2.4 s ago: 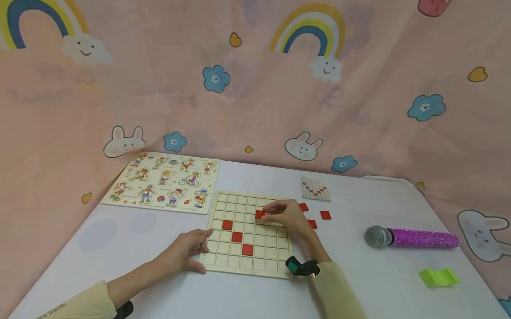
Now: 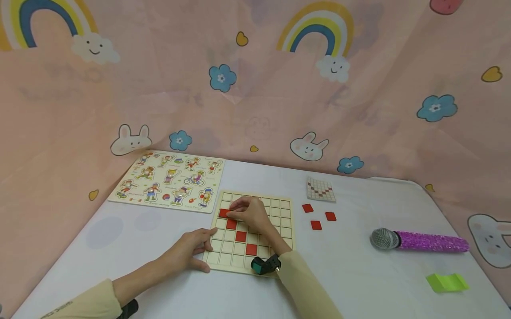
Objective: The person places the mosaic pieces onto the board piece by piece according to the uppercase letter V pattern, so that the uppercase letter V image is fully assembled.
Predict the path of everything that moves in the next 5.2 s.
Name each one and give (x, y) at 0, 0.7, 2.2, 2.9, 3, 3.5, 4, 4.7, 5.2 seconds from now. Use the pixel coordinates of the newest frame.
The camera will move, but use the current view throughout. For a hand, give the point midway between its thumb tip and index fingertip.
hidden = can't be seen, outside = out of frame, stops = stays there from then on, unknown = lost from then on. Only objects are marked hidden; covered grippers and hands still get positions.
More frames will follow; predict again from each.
red square mosaic tile: (316, 225) (316, 225) (315, 226) (313, 232) (313, 233) (314, 232) (309, 235) (292, 238) (279, 238)
right hand: (236, 210) (242, 209) (319, 216) (319, 229) (320, 230) (323, 230) (318, 231) (303, 233) (289, 235)

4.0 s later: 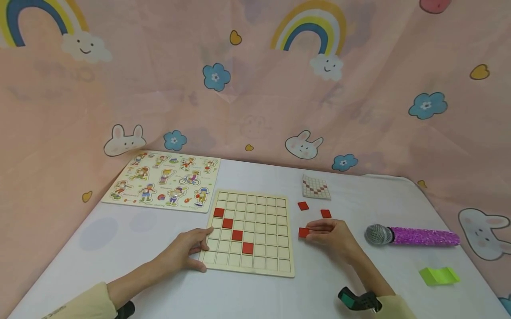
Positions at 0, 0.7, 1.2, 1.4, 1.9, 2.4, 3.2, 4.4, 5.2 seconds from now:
red square mosaic tile: (304, 232) (288, 235) (275, 236) (271, 236) (264, 238) stops
right hand: (314, 229) (299, 231) (285, 233) (280, 234) (274, 236) (276, 234) (273, 234) (332, 207) (331, 213)

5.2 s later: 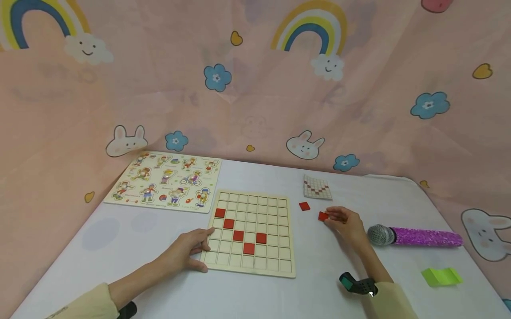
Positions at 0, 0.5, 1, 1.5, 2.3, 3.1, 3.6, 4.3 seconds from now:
red square mosaic tile: (323, 216) (314, 224) (302, 228) (289, 228) (278, 229) (273, 229) stops
right hand: (332, 214) (324, 221) (312, 223) (300, 224) (287, 225) (285, 226) (286, 224) (315, 217)

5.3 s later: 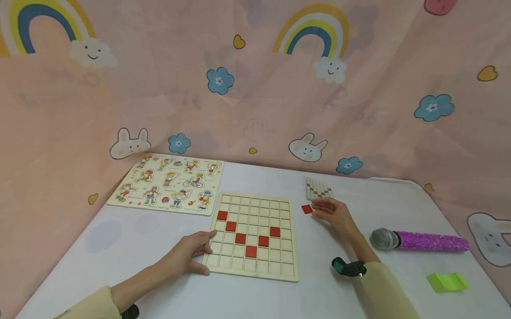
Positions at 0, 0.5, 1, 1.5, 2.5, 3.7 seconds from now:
red square mosaic tile: (307, 209) (307, 209) (305, 210) (306, 215) (303, 224) (292, 224)
right hand: (320, 206) (316, 208) (316, 210) (317, 214) (314, 223) (302, 222)

